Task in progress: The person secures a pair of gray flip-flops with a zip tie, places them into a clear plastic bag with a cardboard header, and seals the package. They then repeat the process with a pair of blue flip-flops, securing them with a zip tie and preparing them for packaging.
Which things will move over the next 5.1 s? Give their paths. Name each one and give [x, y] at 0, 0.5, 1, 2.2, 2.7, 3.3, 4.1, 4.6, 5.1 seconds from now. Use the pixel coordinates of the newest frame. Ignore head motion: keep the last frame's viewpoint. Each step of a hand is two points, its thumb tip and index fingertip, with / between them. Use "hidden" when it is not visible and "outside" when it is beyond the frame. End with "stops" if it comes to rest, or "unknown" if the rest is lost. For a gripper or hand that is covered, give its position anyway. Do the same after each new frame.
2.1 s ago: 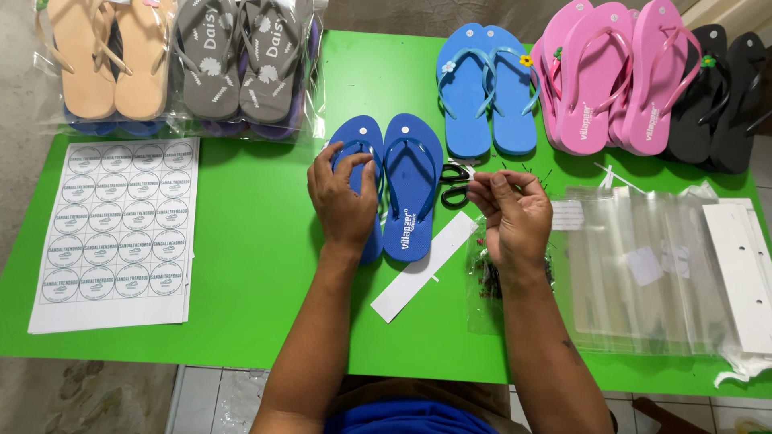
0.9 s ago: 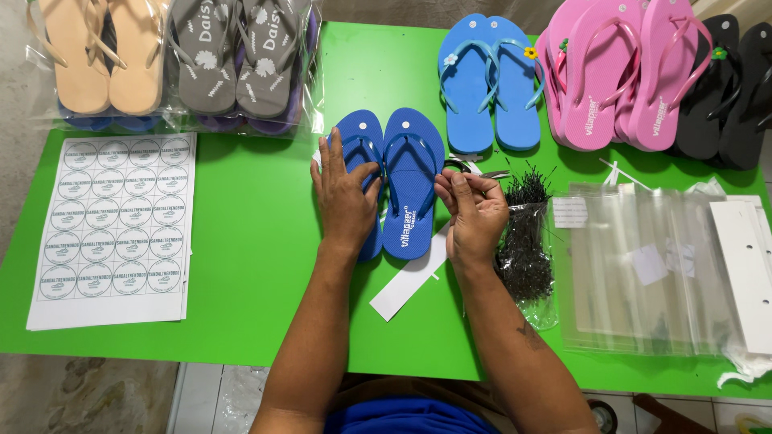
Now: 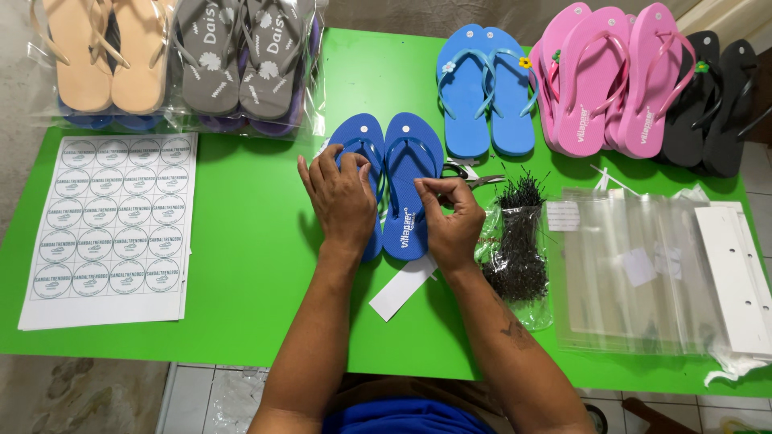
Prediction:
left hand: [368, 168]/[361, 165] [386, 163]/[377, 158] [394, 170]/[389, 172] [389, 169]/[389, 166] [388, 169]/[389, 166] [398, 174]/[397, 171] [400, 176]/[400, 172] [401, 176]/[398, 173] [394, 172]/[395, 172]
right hand: [419, 185]/[423, 183] [409, 182]/[421, 167] [406, 182]/[410, 178] stops

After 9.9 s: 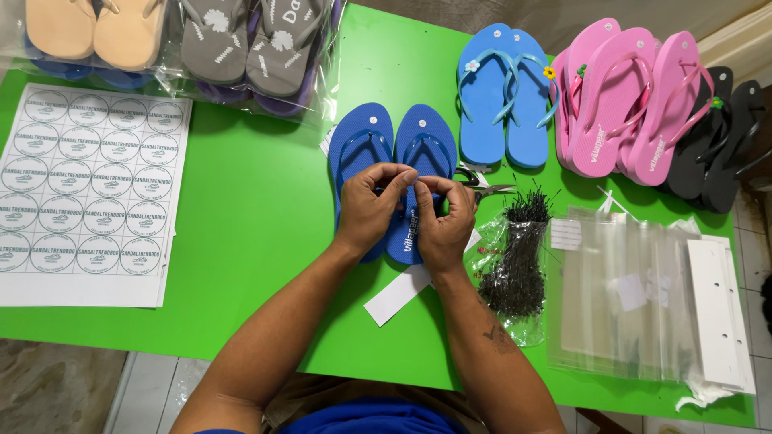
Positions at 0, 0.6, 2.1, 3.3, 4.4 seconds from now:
pair of dark blue flip-flops: [391, 182] [391, 182] [391, 182] [407, 157] [408, 153]
thin black zip tie: [415, 178] [418, 181] [421, 177] [423, 159] [426, 158]
left hand: [412, 174]/[413, 174] [410, 177]/[414, 173] [370, 142]/[364, 135] [354, 145]/[347, 149] [404, 171]/[365, 126]
right hand: [416, 185]/[421, 185] [420, 186]/[424, 188] [434, 180]/[456, 169] [465, 172]/[469, 174] [466, 185]/[490, 171]

